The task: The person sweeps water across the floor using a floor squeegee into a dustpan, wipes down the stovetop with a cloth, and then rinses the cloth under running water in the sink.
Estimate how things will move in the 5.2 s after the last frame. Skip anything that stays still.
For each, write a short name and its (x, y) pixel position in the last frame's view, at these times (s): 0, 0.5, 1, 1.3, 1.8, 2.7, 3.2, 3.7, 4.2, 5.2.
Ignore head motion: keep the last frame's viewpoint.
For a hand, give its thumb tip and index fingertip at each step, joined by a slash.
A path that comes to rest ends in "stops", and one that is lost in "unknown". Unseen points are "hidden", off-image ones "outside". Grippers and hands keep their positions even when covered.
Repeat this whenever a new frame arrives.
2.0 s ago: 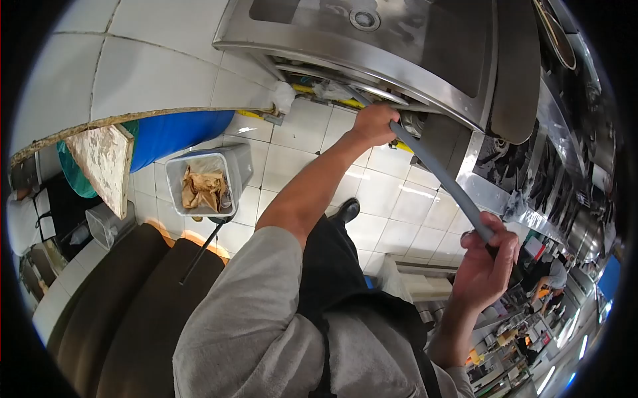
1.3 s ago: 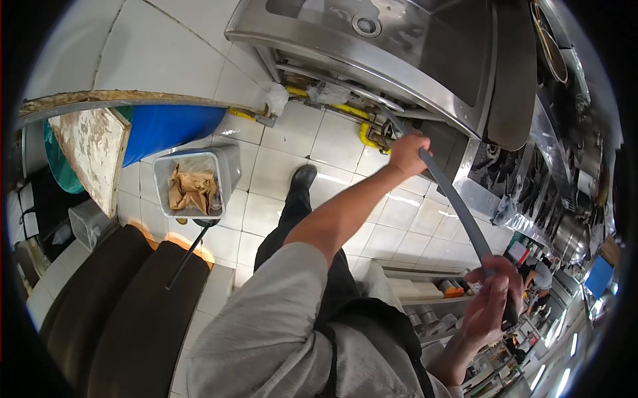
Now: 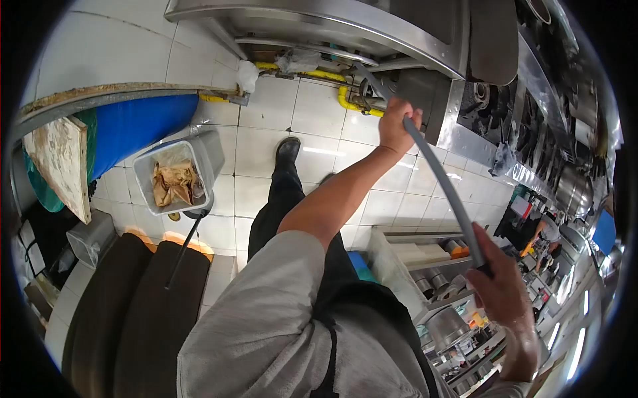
floor squeegee with grey handle and teal head: (419, 141) (398, 148) (378, 142) (382, 134) (364, 129) (363, 190) (323, 164) (324, 106) (345, 170) (347, 183)
left hand: (418, 112)/(407, 117) (397, 130)/(391, 129) (365, 132)/(367, 129) (367, 111)/(364, 106) (335, 113)/(340, 110) (346, 160)/(349, 158) (315, 144)/(318, 144) (321, 78)/(324, 72) (330, 178)/(331, 171) (331, 175)/(333, 168)
right hand: (473, 275)/(478, 232) (453, 291)/(461, 246) (436, 278)/(429, 239) (437, 254)/(433, 210) (431, 227)/(413, 201) (363, 278)/(362, 253) (310, 232)/(311, 218) (327, 155)/(327, 144) (324, 270)/(326, 254) (331, 281)/(334, 261)

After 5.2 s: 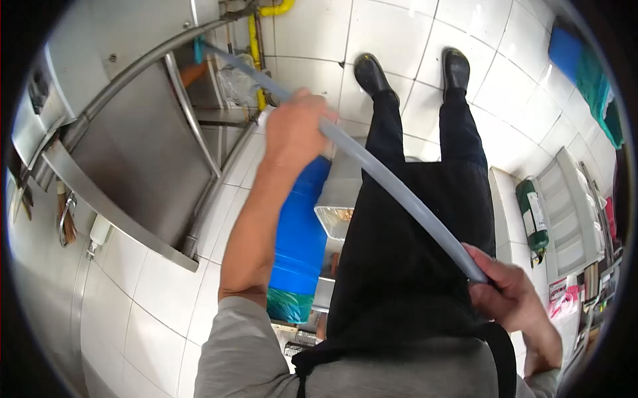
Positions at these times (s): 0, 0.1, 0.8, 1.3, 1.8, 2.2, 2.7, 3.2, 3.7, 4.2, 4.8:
floor squeegee with grey handle and teal head: (324, 126) (322, 143) (262, 137) (188, 165) (105, 274) (156, 245) (127, 294) (125, 298) (162, 309) (306, 281) (220, 166)
left hand: (334, 116)/(314, 121) (319, 124)/(303, 130) (250, 126)/(244, 126) (220, 115)/(216, 124) (146, 140)/(153, 152) (202, 154)/(200, 162) (156, 172)/(161, 181) (141, 145)/(152, 160) (188, 204)/(192, 216) (398, 383)/(333, 371) (312, 55)/(304, 49)
right hand: (471, 297)/(467, 248) (467, 292)/(462, 239) (332, 181)/(327, 162) (178, 360)/(182, 278) outside outside outside outside unknown

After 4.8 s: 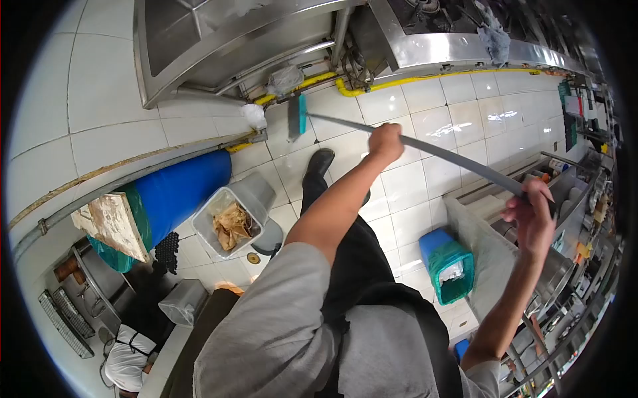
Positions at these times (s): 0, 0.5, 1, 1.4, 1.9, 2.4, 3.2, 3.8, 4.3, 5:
floor squeegee with grey handle and teal head: (404, 140) (378, 180) (422, 134) (368, 151) (422, 153) (342, 105) (323, 65) (266, 95) (307, 52) (316, 51)
left hand: (397, 142)/(397, 139) (373, 179)/(371, 178) (420, 136)/(420, 134) (363, 155)/(364, 151) (442, 168)/(444, 162) (340, 106)/(339, 105) (344, 57)/(335, 63) (293, 70)/(295, 84) (346, 40)/(336, 56) (350, 45)/(340, 56)
right hand: (535, 188)/(525, 185) (506, 211)/(500, 211) (597, 226)/(590, 210) (490, 198)/(481, 198) unknown

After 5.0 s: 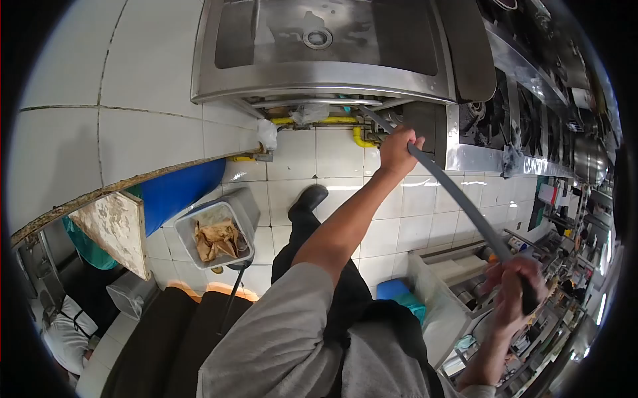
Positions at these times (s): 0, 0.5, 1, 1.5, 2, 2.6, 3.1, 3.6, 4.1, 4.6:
floor squeegee with grey handle and teal head: (419, 155) (414, 200) (421, 263) (426, 233) (402, 266) (435, 277) (442, 273) (505, 285) (485, 160) (504, 132)
left hand: (422, 141)/(411, 146) (427, 188)/(413, 192) (439, 285)/(442, 278) (411, 224)/(414, 222) (389, 260)/(392, 255) (419, 259)/(420, 255) (420, 251)/(412, 246) (453, 216)/(451, 188) unknown
right hand: (509, 274)/(509, 265) (467, 356)/(470, 355) (523, 368)/(519, 361) (498, 289)/(492, 287) (477, 324)/(471, 321) (501, 339)/(495, 336) (490, 334)/(494, 329) (530, 307)/(543, 294) (565, 238)/(566, 238) (573, 189)/(572, 196)

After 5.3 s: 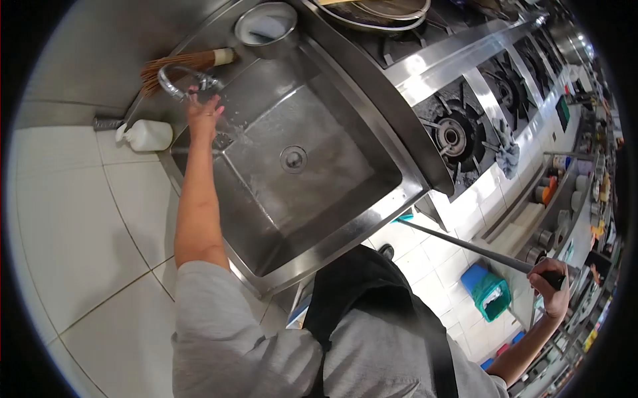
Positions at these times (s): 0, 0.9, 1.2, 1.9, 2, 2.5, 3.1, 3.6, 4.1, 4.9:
floor squeegee with grey handle and teal head: (467, 246) (500, 314) (497, 366) (478, 363) (470, 349) (495, 300) (521, 279) (527, 287) (539, 268) (556, 247)
left hand: (217, 98)/(194, 88) (274, 158)/(273, 147) (407, 219)/(412, 202) (459, 352)/(457, 347) (450, 336)/(450, 333) (474, 288)/(471, 284) (503, 267)/(499, 265) (519, 279)/(515, 278) (525, 250)/(521, 249) (549, 231)/(541, 228)
right hand: (532, 278)/(534, 280) (514, 344)/(515, 343) (493, 385)/(494, 380) (493, 394)/(494, 392) (485, 381)/(489, 380) (516, 343)/(517, 343) (553, 326)/(555, 316) (547, 302)/(548, 301) (568, 291)/(565, 290) (596, 262)/(592, 260)

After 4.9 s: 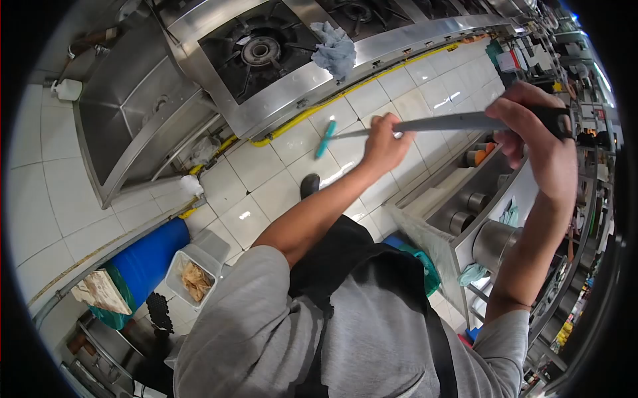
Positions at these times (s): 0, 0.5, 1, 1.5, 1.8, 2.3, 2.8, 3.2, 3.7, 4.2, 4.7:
floor squeegee with grey handle and teal head: (401, 127) (377, 132) (396, 183) (354, 195) (354, 239) (282, 217) (274, 246) (276, 234) (338, 241) (414, 198) (363, 163)
left hand: (412, 130)/(398, 129) (388, 129)/(381, 132) (413, 158)/(401, 161) (365, 154)/(358, 165) (373, 209)/(367, 209) (313, 187)/(314, 181) (307, 224)/(312, 216) (313, 205)/(312, 202) (340, 258)/(349, 238) (294, 268)/(289, 254) (296, 250)/(289, 238)
right hand: (505, 105)/(496, 112) (392, 116)/(396, 117) (467, 196)/(467, 186) (406, 225)/(413, 203) (404, 276)/(414, 244) (249, 283)/(285, 257) (218, 284)/(255, 269) (275, 327)/(294, 299) (380, 319)/(381, 318) (408, 273)/(412, 265) (347, 204)/(353, 200)

